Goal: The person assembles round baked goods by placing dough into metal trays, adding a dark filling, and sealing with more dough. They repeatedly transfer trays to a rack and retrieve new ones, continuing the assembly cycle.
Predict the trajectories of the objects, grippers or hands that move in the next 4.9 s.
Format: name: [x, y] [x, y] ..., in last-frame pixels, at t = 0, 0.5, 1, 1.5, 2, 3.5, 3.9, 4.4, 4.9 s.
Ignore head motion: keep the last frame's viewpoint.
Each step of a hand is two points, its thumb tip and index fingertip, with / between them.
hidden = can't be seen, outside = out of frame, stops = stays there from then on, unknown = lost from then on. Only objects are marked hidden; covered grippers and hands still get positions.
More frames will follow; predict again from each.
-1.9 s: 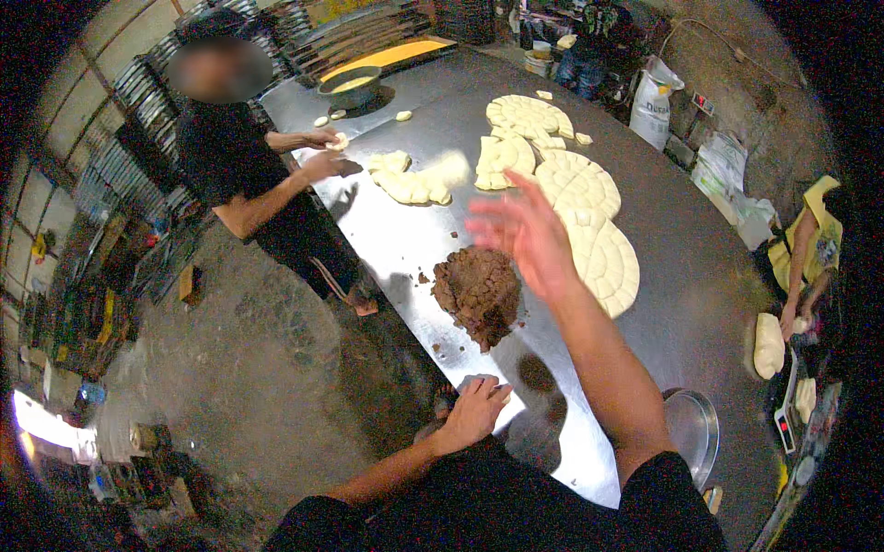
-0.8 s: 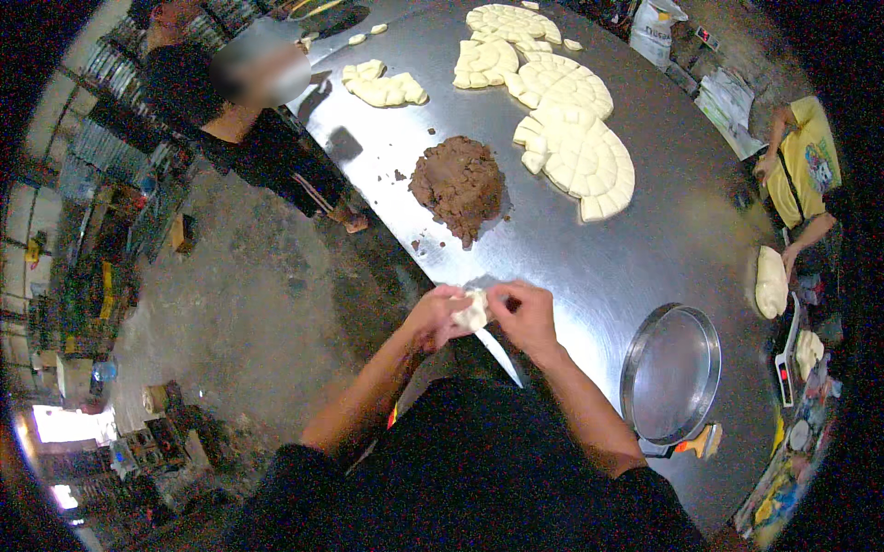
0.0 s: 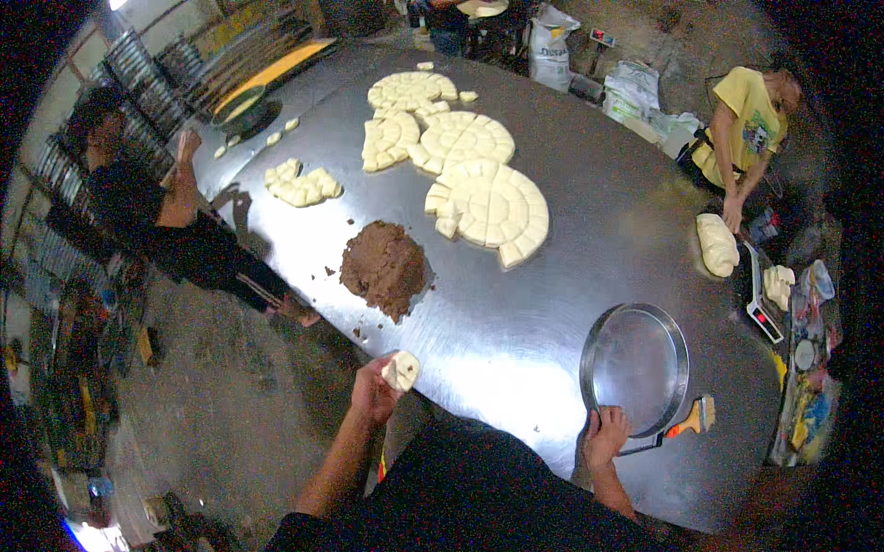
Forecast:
round metal pan with handle: [634, 370] [604, 231] [598, 210] stops
small dough piece: [401, 371] [398, 398] [370, 378] [399, 305] [497, 283] [573, 335] [522, 386] [508, 395] [495, 404]
left hand: [386, 357]/[403, 354] [385, 395]/[391, 380] [356, 376]/[361, 369] [385, 301]/[397, 293] [482, 278]/[494, 257] [552, 343]/[562, 336] [509, 380]/[502, 378] [451, 364]/[451, 384] [340, 432]/[350, 446]
right hand: [594, 411]/[602, 404] [573, 256]/[576, 244] [408, 318]/[401, 302] [411, 291]/[412, 282] [490, 318]/[503, 302] [568, 378]/[568, 369] [556, 391]/[553, 383] [470, 344]/[481, 309] [485, 392]/[496, 371]

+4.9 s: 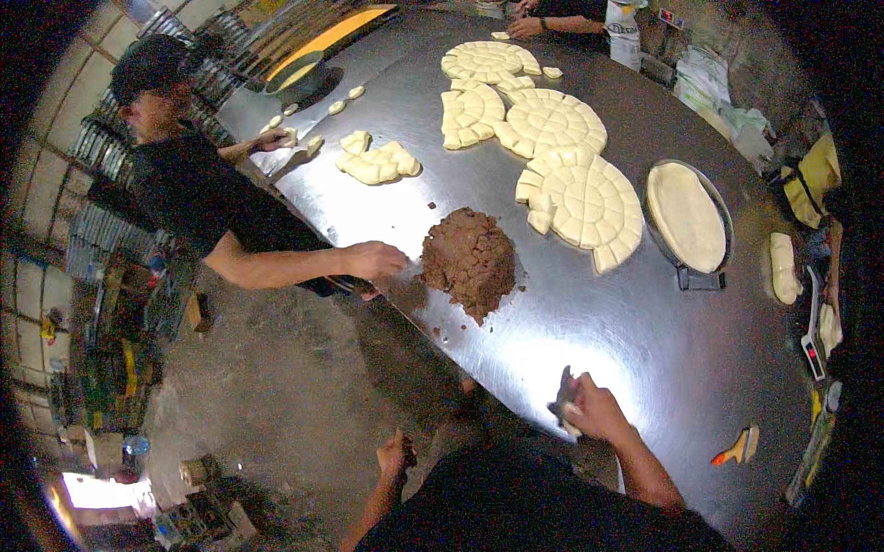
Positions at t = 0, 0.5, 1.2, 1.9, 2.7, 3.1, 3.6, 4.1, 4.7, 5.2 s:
small dough piece: [605, 258] [581, 239] [689, 343] [464, 383] [502, 269] [576, 297] [647, 302] [719, 338] [726, 353] [612, 363]
left hand: [403, 426]/[411, 441] [406, 392]/[410, 406] [688, 362]/[682, 353] [449, 376]/[453, 364] [481, 262]/[496, 255] [560, 290]/[566, 274] [642, 305]/[636, 262] [711, 335]/[714, 318] [720, 353]/[722, 348] [607, 363]/[604, 362]
right hand: [563, 405]/[576, 383] [568, 243]/[578, 227] [710, 313]/[702, 326] [512, 284]/[509, 265] [513, 269]/[509, 251] [576, 305]/[592, 282] [642, 362]/[660, 363] [701, 376]/[725, 383] [712, 399]/[730, 406] [647, 424]/[651, 414]

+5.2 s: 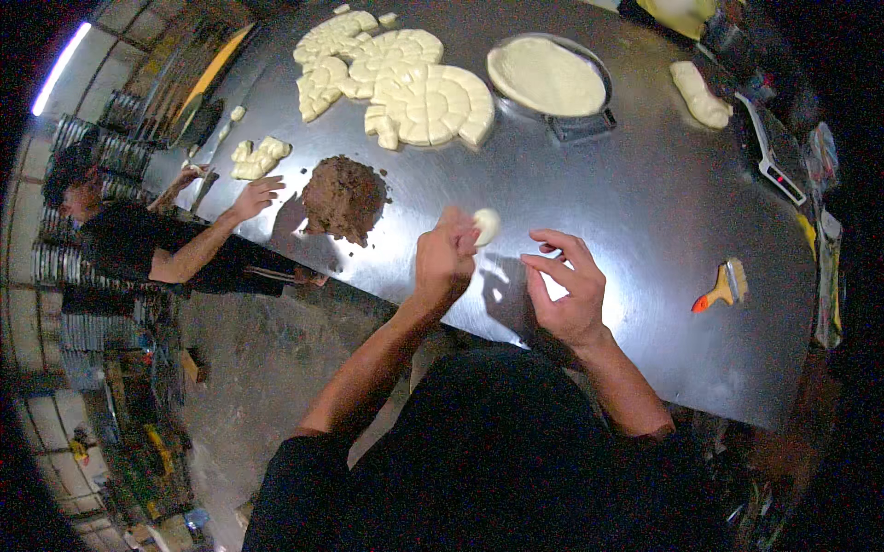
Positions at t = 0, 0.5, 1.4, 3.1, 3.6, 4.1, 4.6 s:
round metal pan with handle: [548, 79] [548, 79] [548, 79] [585, 281] [590, 277] [588, 270] [585, 270]
small dough piece: [482, 226] [490, 273] [493, 287] hidden hidden hidden hidden
large round dough sheet: [546, 76] [546, 76] [546, 76] [581, 279] [588, 277] stops
left hand: [473, 228]/[474, 229] [487, 264]/[470, 271] [338, 373]/[364, 374] [538, 313]/[558, 242] [551, 321]/[562, 249] [569, 268]/[575, 230] [607, 267]/[617, 238]
right hand: [535, 270]/[527, 256] [511, 231]/[508, 204] [489, 286]/[494, 261] [610, 247]/[623, 222] [598, 263]/[623, 228] [607, 263]/[616, 229] [619, 267]/[633, 240]

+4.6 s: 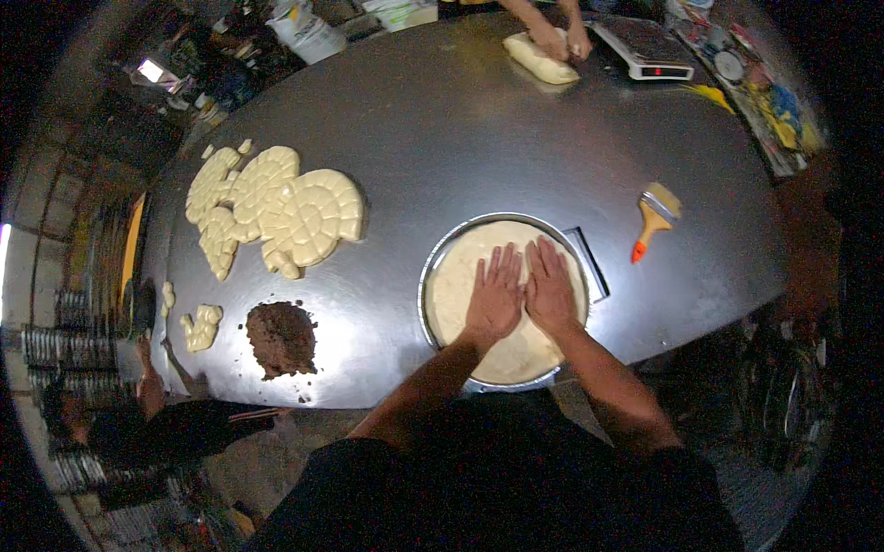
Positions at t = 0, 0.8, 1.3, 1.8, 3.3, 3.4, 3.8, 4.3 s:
round metal pan with handle: [503, 299] [504, 299] [518, 356] [623, 380] hidden hidden hidden hidden
large round dough sheet: [503, 301] [504, 300] [518, 358] [623, 380] hidden hidden hidden hidden
yellowish dough press latch handle: hidden hidden hidden hidden hidden hidden [843, 312] [840, 285]
left hand: [522, 284]/[518, 252] [535, 367]/[526, 307] [450, 391]/[439, 383] [557, 370]/[553, 369] [832, 315]/[835, 294] [832, 316]/[835, 295] [832, 320]/[833, 301] [841, 265]/[820, 250]
right hand: [534, 277]/[533, 245] [560, 250]/[587, 219] [573, 377]/[612, 346] [669, 421]/[660, 417] unknown

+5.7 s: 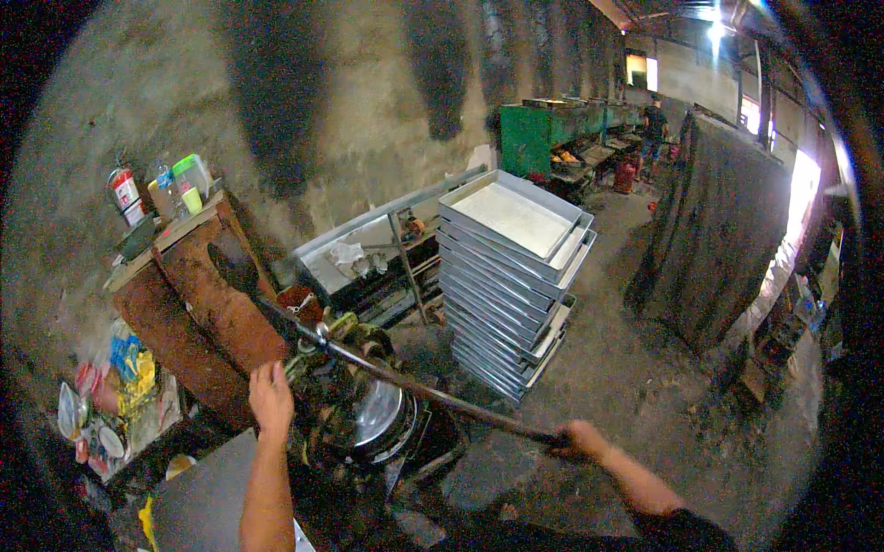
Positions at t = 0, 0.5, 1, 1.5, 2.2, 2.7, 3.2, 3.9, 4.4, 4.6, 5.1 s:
round metal pan with handle: hidden hidden hidden hidden [428, 507] outside hidden hidden hidden hidden hidden
large round dough sheet: hidden hidden hidden hidden [433, 495] outside outside hidden hidden hidden hidden
long metal dough press lever: [421, 391] [277, 112] [218, 283] [196, 275] [166, 263] hidden hidden hidden hidden hidden hidden
left hand: [278, 364]/[274, 369] [285, 115]/[255, 125] [169, 145]/[153, 163] [221, 293]/[183, 282] [411, 543]/[414, 540] outside unknown
right hand: [542, 454]/[552, 443] [355, 118]/[332, 55] [309, 301]/[299, 287] [406, 416]/[400, 429] [434, 436]/[445, 449] [403, 540]/[409, 549] outside unknown

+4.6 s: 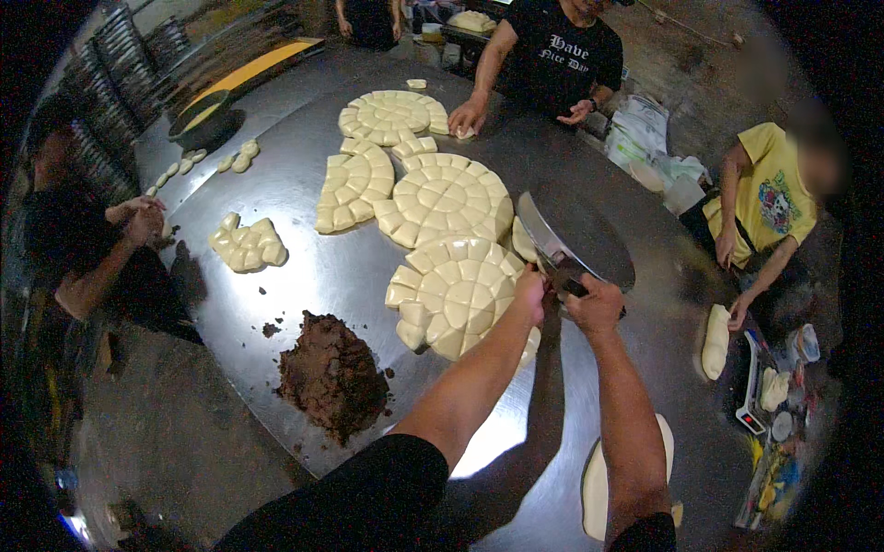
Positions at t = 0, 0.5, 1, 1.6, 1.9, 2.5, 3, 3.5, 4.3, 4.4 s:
round metal pan with handle: [573, 241] [645, 217] [673, 378] [529, 520] [520, 513] [525, 510] [500, 476] [514, 486] stops
brush with orange handle: [677, 515] [677, 515] [677, 515] [677, 515] [677, 515] [677, 515] [669, 521] [633, 522] [513, 545] [482, 546]
large round dough sheet: [525, 241] [578, 244] stops
short strip of cut dough pieces: hidden hidden [612, 372] [468, 513] [478, 518] [598, 317] [599, 327] stops
left hand: [542, 269]/[545, 264] [509, 381]/[517, 371] [451, 458]/[458, 439] outside/[498, 528] outside/[501, 537] [604, 394]/[616, 350] [422, 461]/[409, 441] [428, 471]/[425, 460] [438, 478]/[431, 465] [435, 476]/[428, 463]
right hand: [571, 292]/[583, 289] [655, 275]/[661, 279] [666, 423]/[662, 432] [559, 529]/[561, 540] [555, 526]/[551, 534] outside [639, 536]/[653, 521] [641, 526]/[641, 513] [502, 545]/[506, 537] [471, 542]/[473, 535]

